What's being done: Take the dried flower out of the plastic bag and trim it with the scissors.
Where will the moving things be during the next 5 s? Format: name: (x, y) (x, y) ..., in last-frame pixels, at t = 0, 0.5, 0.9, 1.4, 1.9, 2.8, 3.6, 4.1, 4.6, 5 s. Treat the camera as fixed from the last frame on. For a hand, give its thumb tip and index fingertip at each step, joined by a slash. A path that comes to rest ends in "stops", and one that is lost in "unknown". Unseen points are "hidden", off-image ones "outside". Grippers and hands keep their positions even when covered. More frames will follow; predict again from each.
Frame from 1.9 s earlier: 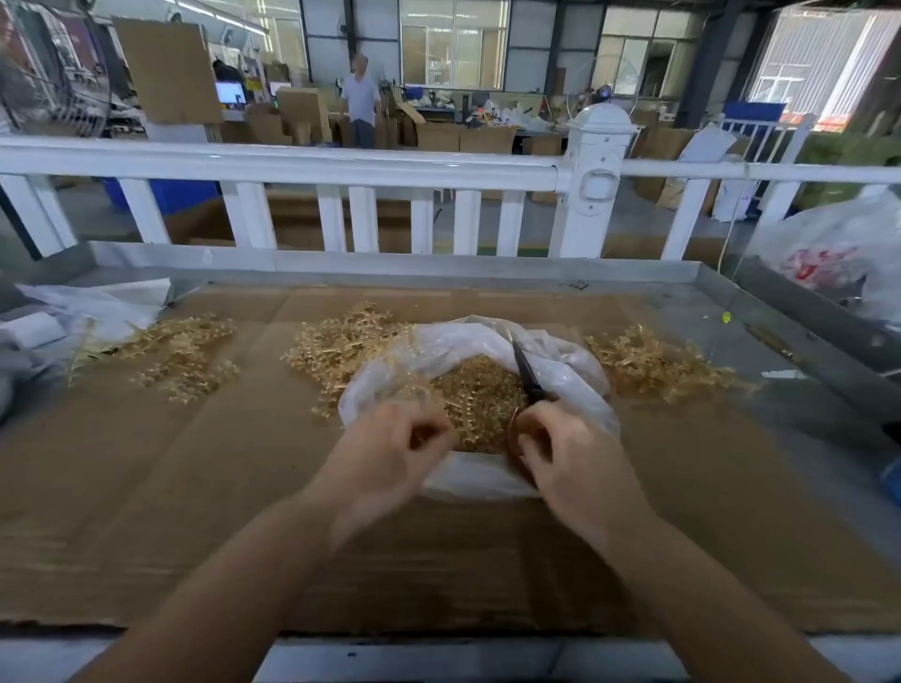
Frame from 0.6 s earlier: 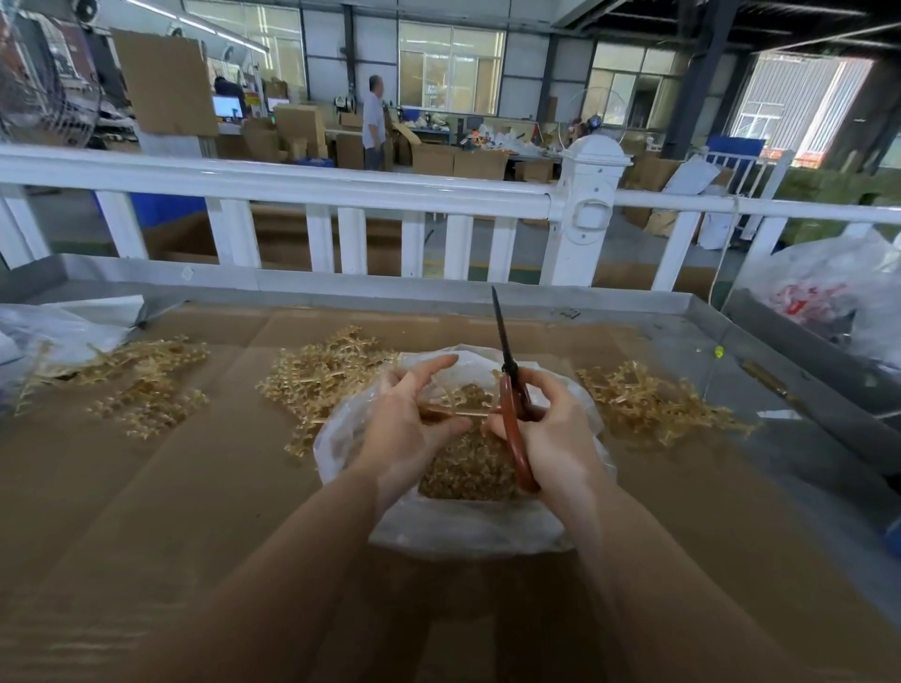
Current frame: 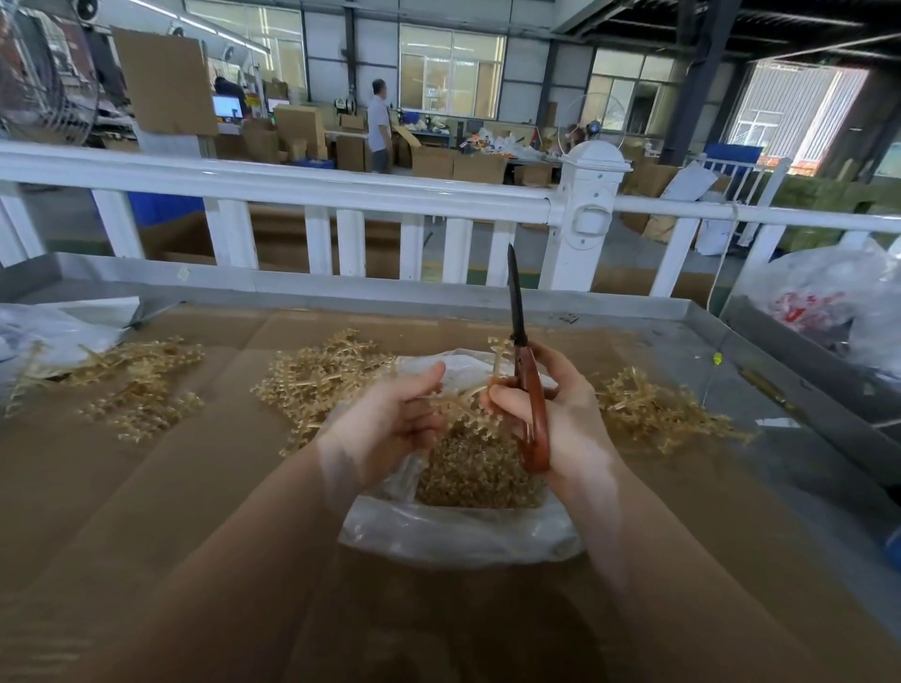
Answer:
red-handled scissors: (524, 359) (516, 372) (500, 382) (495, 403) (497, 434) (495, 453) (492, 447) (486, 444) stops
golden dried flower sprig: (465, 403) (456, 401) (438, 403) (424, 404) (414, 405) stops
left hand: (449, 371)/(455, 387) (467, 412)/(445, 376) (475, 422)/(474, 416) (442, 399)/(444, 404) (431, 406)/(431, 404) (426, 403)/(426, 401) (444, 425)/(439, 401) (448, 422)/(442, 404) stops
right hand: (483, 392)/(505, 344) (474, 395)/(508, 354) (473, 398)/(493, 366) (464, 421)/(481, 393) (458, 450)/(485, 426) (459, 466)/(485, 447) (456, 461)/(487, 445) (450, 454)/(478, 440) stops

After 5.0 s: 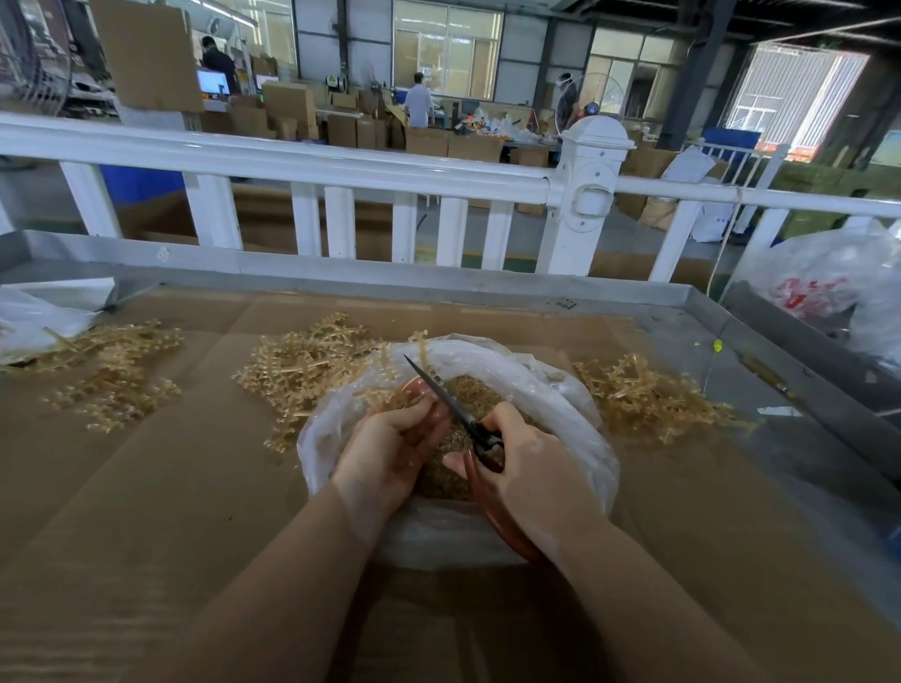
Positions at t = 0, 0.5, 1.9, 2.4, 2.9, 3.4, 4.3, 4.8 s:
red-handled scissors: (480, 437) (478, 433) (498, 431) (484, 434) (479, 425) (485, 417) (481, 428) (479, 439)
golden dried flower sprig: (408, 387) (410, 390) (419, 389) (423, 398) (428, 402) (432, 401) (429, 411) (426, 414)
left hand: (437, 409)/(438, 395) (439, 405)/(439, 396) (431, 392)/(427, 384) (439, 383)/(433, 394) (446, 393)/(454, 396) (446, 389)/(451, 398) (447, 393)/(448, 400) (436, 383)/(441, 380)
right hand: (442, 451)/(477, 434) (441, 445)/(477, 434) (457, 439)/(491, 427) (450, 447)/(484, 436) (444, 433)/(476, 426) (451, 424)/(480, 416) (444, 434)/(476, 423) (442, 449)/(477, 438)

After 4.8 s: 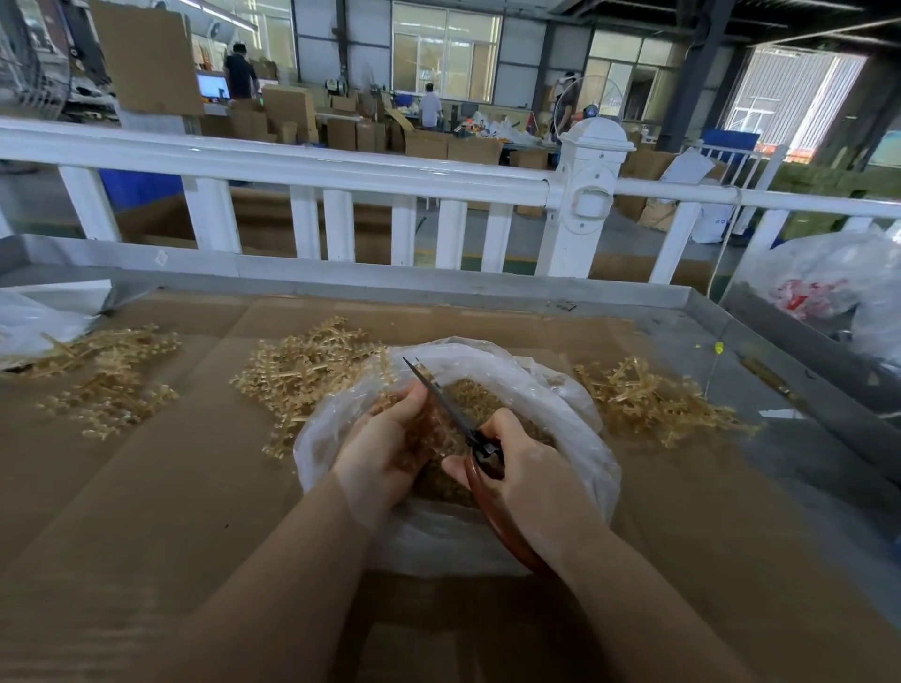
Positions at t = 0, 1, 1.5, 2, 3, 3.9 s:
left hand: (435, 388)/(441, 385) (433, 379)/(440, 387) (424, 394)/(437, 401) (434, 387)/(441, 388) (418, 398)/(429, 402) (430, 400)/(430, 394)
right hand: (442, 455)/(476, 444) (441, 460)/(478, 448) (434, 459)/(472, 441) (434, 454)/(473, 435) (434, 459)/(471, 440) (438, 452)/(471, 415)

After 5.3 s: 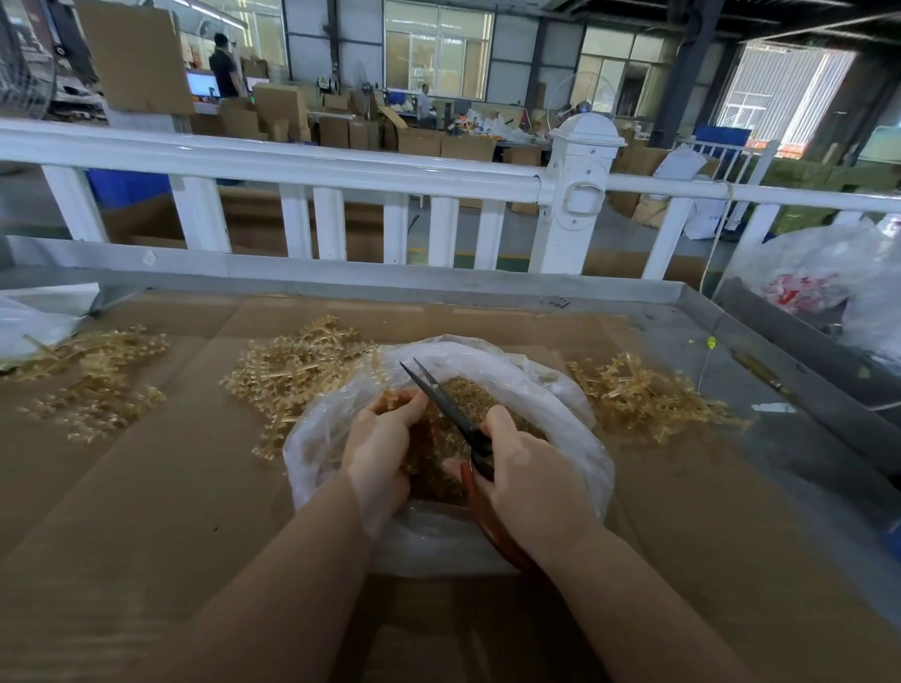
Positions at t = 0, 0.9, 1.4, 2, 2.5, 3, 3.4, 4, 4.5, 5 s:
red-handled scissors: (480, 445) (489, 428) (477, 435) (472, 442) (479, 405) (514, 391) (534, 384) (507, 397) (488, 424) (472, 455)
golden dried flower sprig: (422, 427) (428, 418) (420, 424) (421, 423) (441, 412) (451, 405) (456, 403) (451, 394) (443, 409) (426, 418)
left hand: (428, 398)/(432, 396) (432, 391)/(434, 393) (424, 394)/(428, 397) (427, 396)/(431, 399) (417, 385)/(446, 389) (459, 435)/(425, 389) (449, 434)/(419, 407) (447, 410)/(417, 387) (437, 418)/(431, 408) (425, 428)/(404, 413)
right hand: (438, 455)/(471, 431) (450, 436)/(480, 424) (440, 451)/(467, 430) (432, 452)/(465, 438) (458, 417)/(470, 388) (496, 402)/(506, 386) (511, 399)/(524, 379) (491, 405)/(500, 394) (455, 436)/(473, 407) (440, 476)/(466, 442)

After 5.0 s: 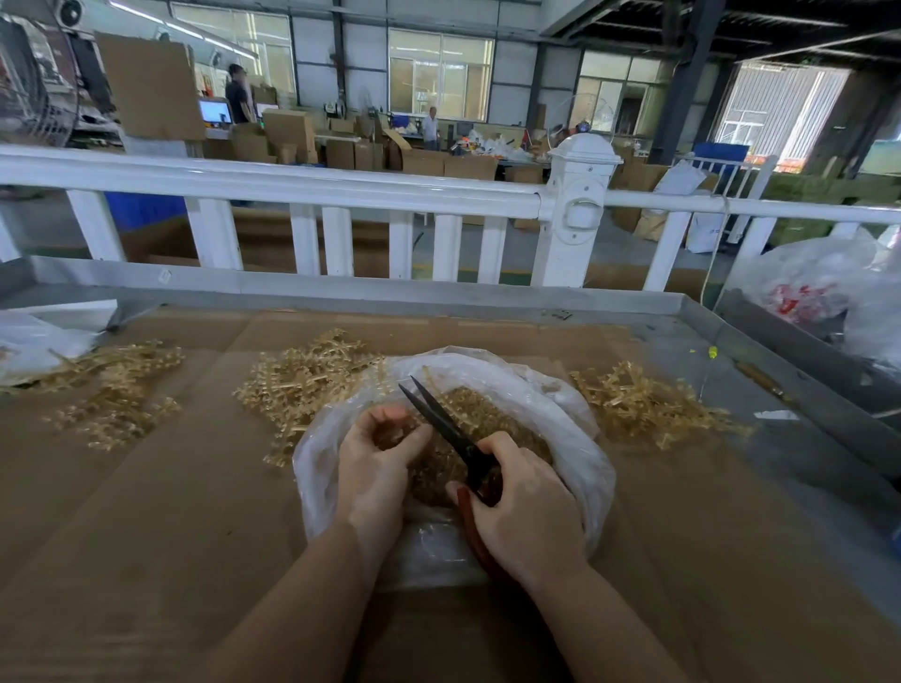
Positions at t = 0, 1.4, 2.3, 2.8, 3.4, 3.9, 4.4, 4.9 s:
golden dried flower sprig: (431, 425) (430, 412) (436, 409) (446, 409) (448, 419) stops
left hand: (430, 435)/(409, 420) (428, 431)/(412, 398) (439, 431)/(425, 393) (434, 429)/(418, 402) (432, 421)/(414, 413) (429, 422)/(426, 410) (435, 416)/(415, 415) (438, 415)/(418, 415)

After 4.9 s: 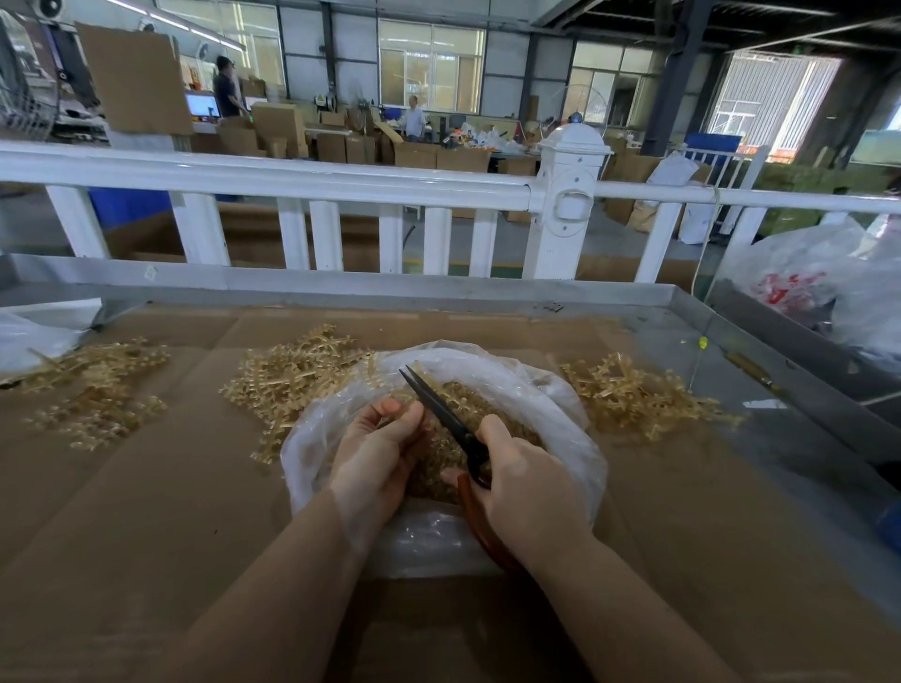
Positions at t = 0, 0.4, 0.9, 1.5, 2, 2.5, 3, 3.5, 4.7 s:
red-handled scissors: (473, 449) (474, 445) (479, 439) (466, 449) stops
golden dried flower sprig: (429, 417) (430, 422) (424, 421) (423, 417) (419, 412) (410, 412) (408, 414) (415, 411) (423, 415)
left hand: (424, 410)/(404, 410) (428, 410)/(415, 408) (414, 404)/(406, 403) (400, 402)/(406, 401) (400, 406)/(394, 399) (388, 403)/(386, 397) (383, 398)/(384, 395) (397, 405)/(404, 385) (403, 410)/(403, 393)
right hand: (442, 461)/(466, 428) (454, 461)/(472, 434) (454, 464)/(478, 429) (435, 476)/(461, 434) (426, 481)/(455, 438) stops

